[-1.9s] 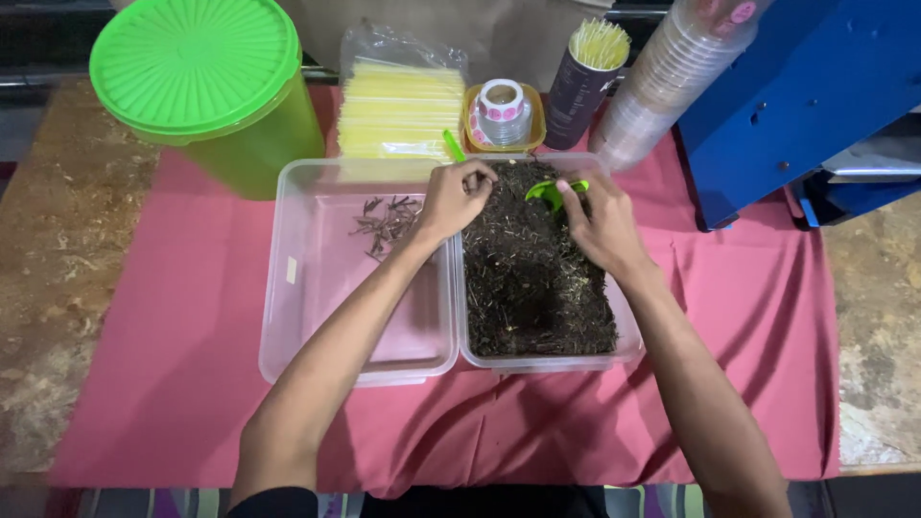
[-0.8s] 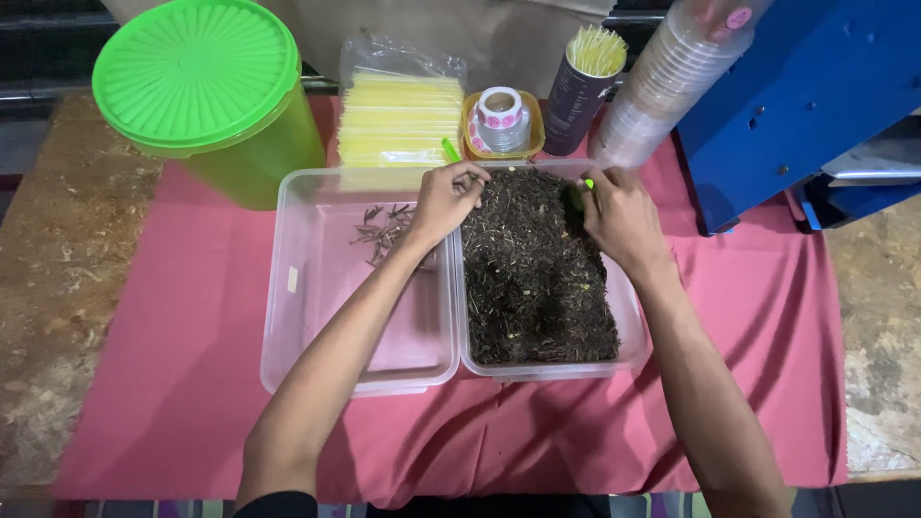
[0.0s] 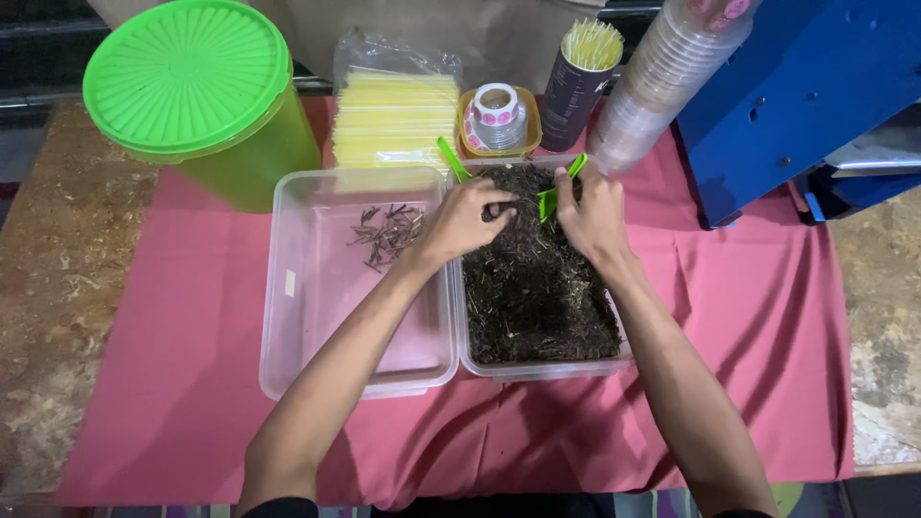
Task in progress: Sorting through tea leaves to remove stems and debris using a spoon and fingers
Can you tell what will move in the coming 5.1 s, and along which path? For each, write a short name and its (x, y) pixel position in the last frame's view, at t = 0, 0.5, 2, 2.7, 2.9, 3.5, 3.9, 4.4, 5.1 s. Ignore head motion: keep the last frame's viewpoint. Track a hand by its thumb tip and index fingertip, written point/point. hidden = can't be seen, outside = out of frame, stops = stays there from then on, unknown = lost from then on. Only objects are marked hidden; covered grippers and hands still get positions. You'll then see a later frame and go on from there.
green plastic spoon: (557, 190) (550, 187) (528, 181) (543, 187) (544, 190) (539, 196) (547, 207) (558, 216) (578, 205)
left hand: (510, 218)/(514, 206) (499, 204)/(501, 195) (383, 225)/(384, 219) (461, 44)/(476, 48) (473, 41)/(491, 38) (501, 94)/(503, 97) (530, 158)/(521, 159) (525, 190)/(513, 192) (554, 198)/(540, 199)
right hand: (556, 174)/(559, 187) (557, 174)/(557, 184) (538, 157)/(535, 139) (559, 160)/(555, 142) (561, 166)/(552, 146) (549, 169)/(544, 151) (553, 180)/(548, 158) (562, 188)/(557, 167) (581, 177)/(579, 166)

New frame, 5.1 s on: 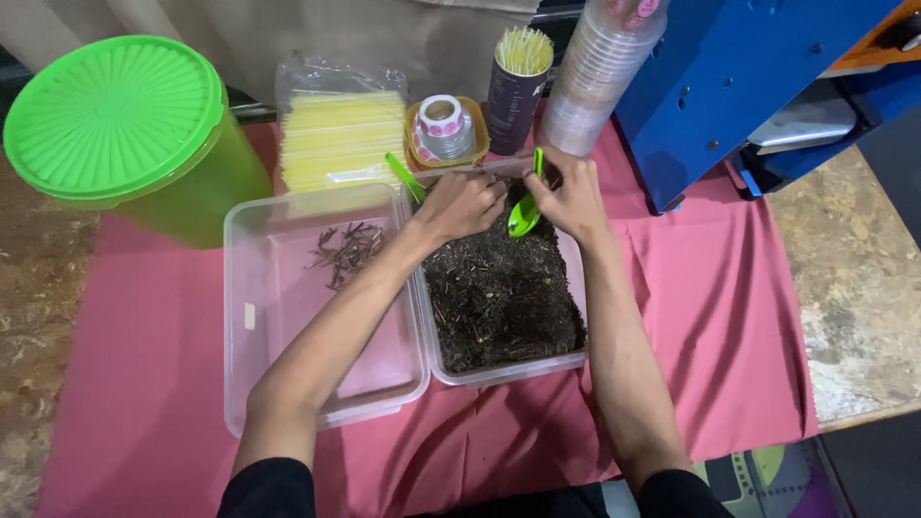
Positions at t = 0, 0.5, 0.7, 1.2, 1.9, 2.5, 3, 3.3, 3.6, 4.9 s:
green plastic spoon: (530, 201) (536, 185) (534, 180) (514, 189) (495, 181) (508, 176) (511, 172) (506, 183) (512, 173) (530, 163)
left hand: (506, 197)/(494, 199) (470, 197)/(462, 204) (461, 189)/(457, 190) (449, 191)/(449, 191) (451, 201)/(451, 203) (445, 197)/(453, 192) stops
right hand: (528, 174)/(525, 164) (543, 159)/(540, 145) (536, 160)/(530, 142) (517, 166)/(509, 146) (493, 188)/(492, 187) (512, 164)/(505, 154) (511, 180)/(511, 178) (506, 204)/(515, 196) (504, 174)/(499, 167) (524, 172)/(532, 172)

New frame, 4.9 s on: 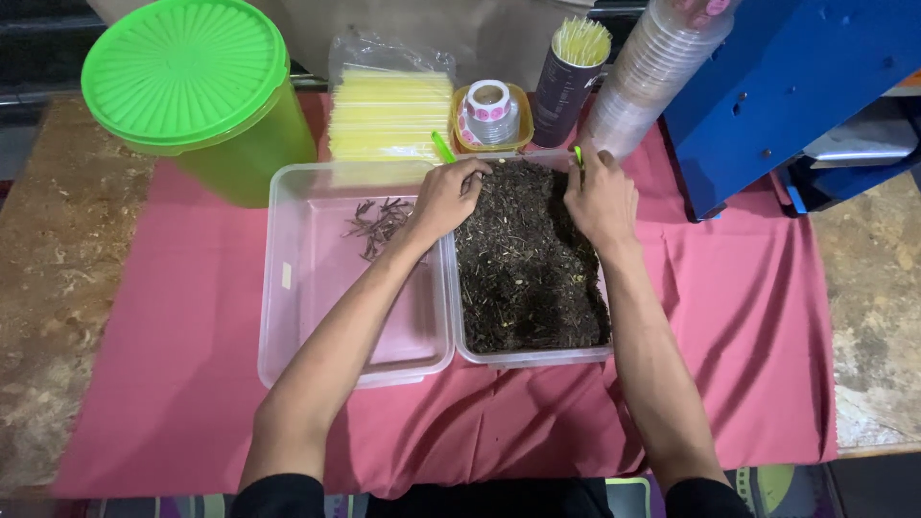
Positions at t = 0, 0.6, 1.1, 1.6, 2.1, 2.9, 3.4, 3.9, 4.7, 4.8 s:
green plastic spoon: (577, 157) (556, 214) (556, 220) (538, 224) (553, 185) (548, 234) (539, 207) (541, 175) (566, 165) (564, 164)
left hand: (482, 182)/(493, 179) (483, 180)/(493, 177) (482, 183)/(492, 181) (478, 182)/(492, 179) (489, 177)/(494, 172) (500, 157)/(491, 160) (487, 217)/(495, 207) (476, 191)/(489, 186) stops
right hand: (570, 165)/(577, 166) (551, 177)/(548, 172) (549, 185)/(540, 173) (534, 185)/(529, 181) (565, 156)/(556, 143) (536, 195)/(531, 190) (548, 167)/(539, 162) (558, 156)/(554, 145) (580, 144)/(576, 139) (576, 146)/(575, 141)

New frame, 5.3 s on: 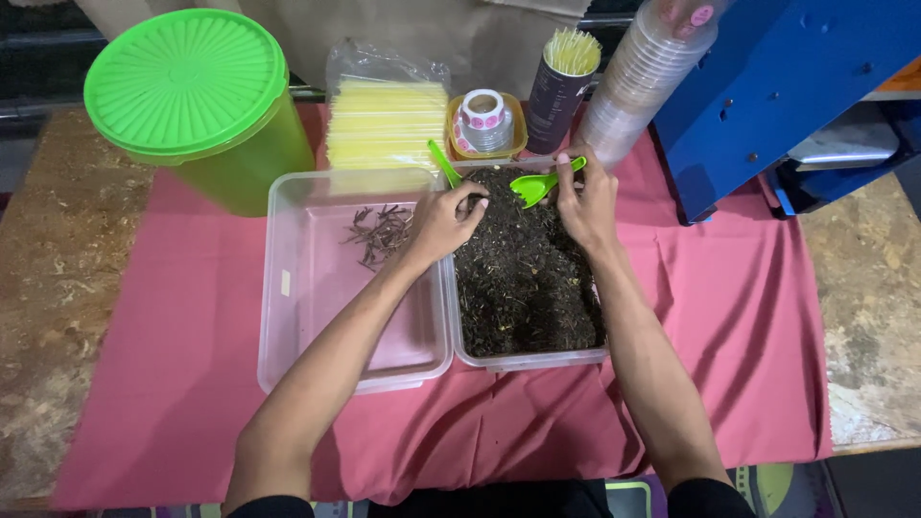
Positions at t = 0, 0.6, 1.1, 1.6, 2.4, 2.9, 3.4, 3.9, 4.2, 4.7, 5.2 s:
green plastic spoon: (544, 183) (532, 185) (574, 169) (553, 182) (543, 166) (547, 166) (543, 170) (546, 173) (537, 178) (506, 181) (509, 178)
left hand: (485, 208)/(492, 198) (497, 219)/(502, 195) (487, 211)/(497, 189) (484, 208)/(495, 193) (486, 215)/(487, 206) (485, 204)/(488, 198) (488, 206)/(477, 210) (486, 210)/(485, 206) (484, 202)/(479, 203) (438, 202)/(440, 197) (396, 243)/(394, 234)
right hand: (565, 157)/(560, 157) (560, 161)/(552, 156) (586, 146)/(585, 130) (565, 160)/(555, 146) (564, 157)/(552, 150) (566, 156)/(557, 148) (564, 157)/(554, 149) (563, 155)/(551, 147) (557, 157)/(547, 151) (519, 152)/(513, 152) (527, 145)/(518, 144)

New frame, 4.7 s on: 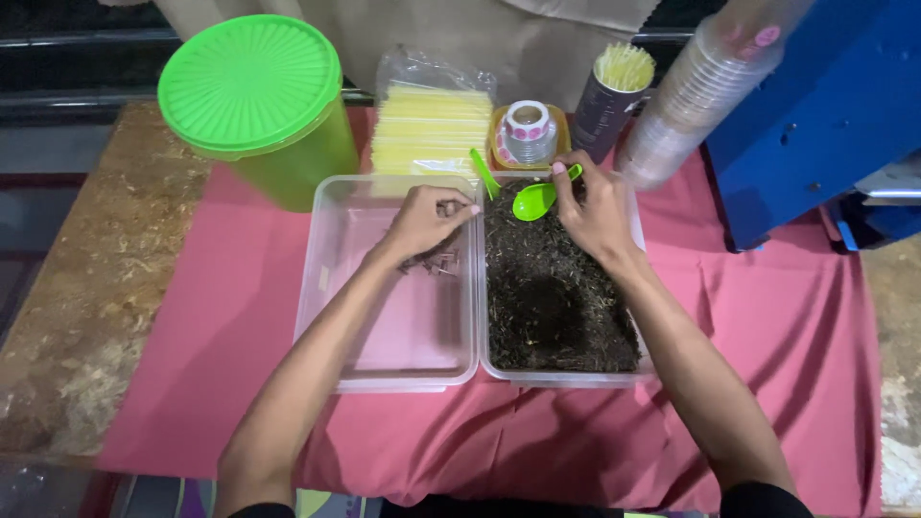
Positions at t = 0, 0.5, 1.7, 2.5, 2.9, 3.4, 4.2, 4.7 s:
green plastic spoon: (544, 194) (548, 192) (604, 175) (561, 186) (542, 190) (544, 186) (558, 192) (575, 189)
left hand: (474, 210)/(477, 206) (430, 247)/(428, 239) (526, 184)/(535, 176) (502, 174)/(512, 173) (500, 171)/(511, 171) (498, 171)/(509, 171) (504, 174)/(514, 174) (526, 208)/(534, 199)
right hand: (560, 167)/(553, 166) (569, 159)/(559, 158) (600, 184)/(597, 173) (570, 184)/(566, 182) (544, 196)/(541, 194) (558, 187)/(553, 184) (570, 175)/(562, 171) (605, 163)/(598, 165)

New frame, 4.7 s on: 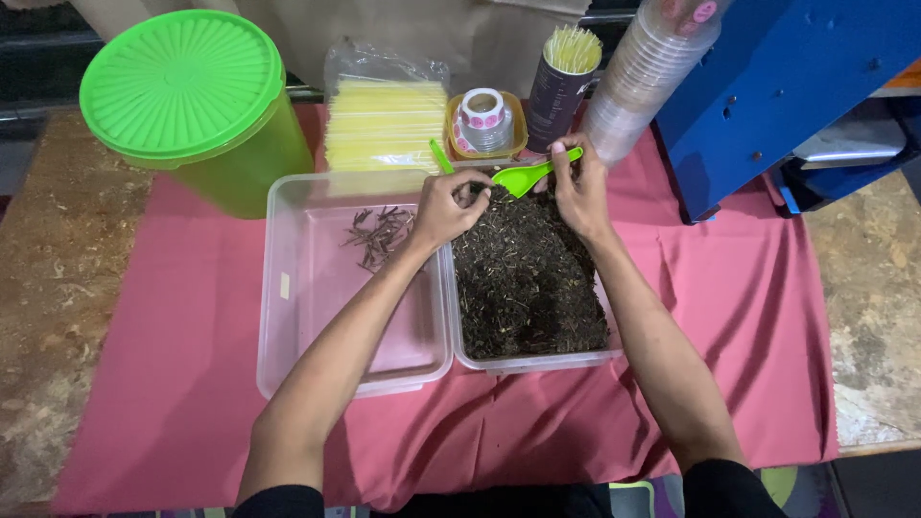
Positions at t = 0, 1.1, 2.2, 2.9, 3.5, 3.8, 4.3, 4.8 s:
green plastic spoon: (534, 174) (541, 173) (536, 169) (526, 180) (478, 240) (501, 214) (554, 176) (568, 173)
left hand: (487, 197)/(494, 187) (490, 199)/(501, 187) (486, 190)/(490, 182) (463, 169)/(466, 168) (470, 168)/(476, 164) (467, 168)/(473, 166) (471, 173)/(475, 171) (475, 175)/(478, 172)
right hand: (560, 146)/(553, 148) (572, 141)/(563, 142) (551, 151)/(548, 144) (547, 166)/(539, 150) (468, 236)/(465, 213) (493, 212)/(497, 188) (555, 157)/(562, 144) (554, 156)/(573, 162)

